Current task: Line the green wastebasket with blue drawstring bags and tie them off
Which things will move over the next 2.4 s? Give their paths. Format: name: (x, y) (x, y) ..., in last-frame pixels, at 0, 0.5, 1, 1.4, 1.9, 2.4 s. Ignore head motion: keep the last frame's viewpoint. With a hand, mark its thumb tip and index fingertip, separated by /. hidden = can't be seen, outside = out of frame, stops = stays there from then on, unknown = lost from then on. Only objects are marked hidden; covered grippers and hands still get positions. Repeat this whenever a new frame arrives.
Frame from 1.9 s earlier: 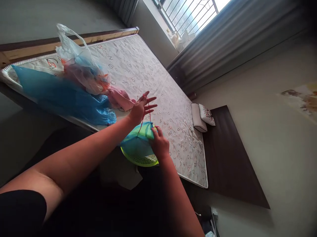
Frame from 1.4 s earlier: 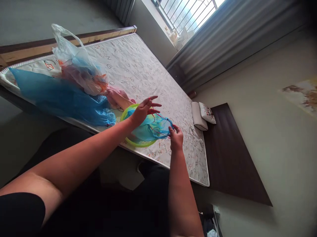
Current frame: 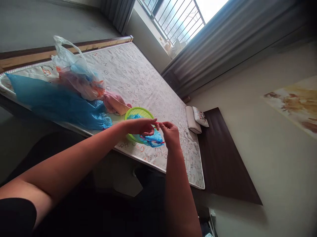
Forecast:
blue drawstring bag: (148, 135) (144, 132) (144, 132) (142, 131) (143, 135) (143, 134)
left hand: (158, 118)/(158, 130) (161, 138)/(162, 135) (157, 124)/(155, 127) (153, 122)/(154, 123) (155, 131)/(153, 136) (159, 129)/(157, 134)
right hand: (159, 122)/(159, 126) (175, 119)/(176, 125) (178, 126)/(179, 127) (154, 139)/(152, 137) (152, 136)/(152, 135) (163, 128)/(153, 129)

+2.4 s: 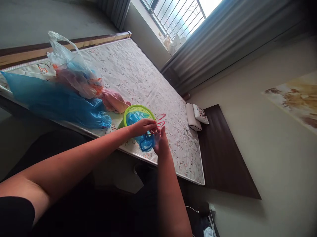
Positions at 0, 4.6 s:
blue drawstring bag: (143, 132) (144, 104)
blue drawstring bag: (57, 101) (117, 164)
left hand: (158, 126)/(156, 131) (124, 159)/(120, 152)
right hand: (163, 126)/(152, 127) (112, 185)/(108, 176)

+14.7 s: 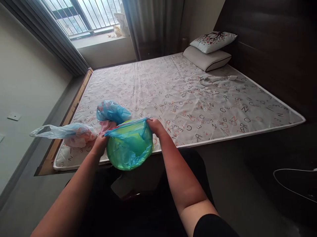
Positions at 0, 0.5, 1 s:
blue drawstring bag: (129, 142) (131, 146) (133, 147)

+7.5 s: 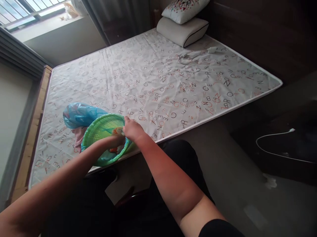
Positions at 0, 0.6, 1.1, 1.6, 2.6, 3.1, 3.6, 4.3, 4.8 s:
green mesh wastebasket: (105, 139) (109, 141) (106, 145) (98, 145) (92, 142) (92, 140) (85, 143) (79, 138) (85, 149)
blue drawstring bag: (105, 137) (109, 140) (105, 144) (95, 142) (90, 139) (89, 137) (82, 141) (70, 145) (72, 150)
white plastic bag with orange contents: hidden (113, 143) (101, 151) (91, 151) (83, 148) (85, 145) (79, 150) hidden hidden
right hand: (124, 127)/(124, 119) (128, 126)/(125, 117) (123, 127)/(124, 130) (112, 135)/(117, 131) (108, 133)/(110, 133) (113, 130)/(111, 131) (103, 142)/(107, 139) (91, 163)/(90, 165) (95, 176)/(94, 177)

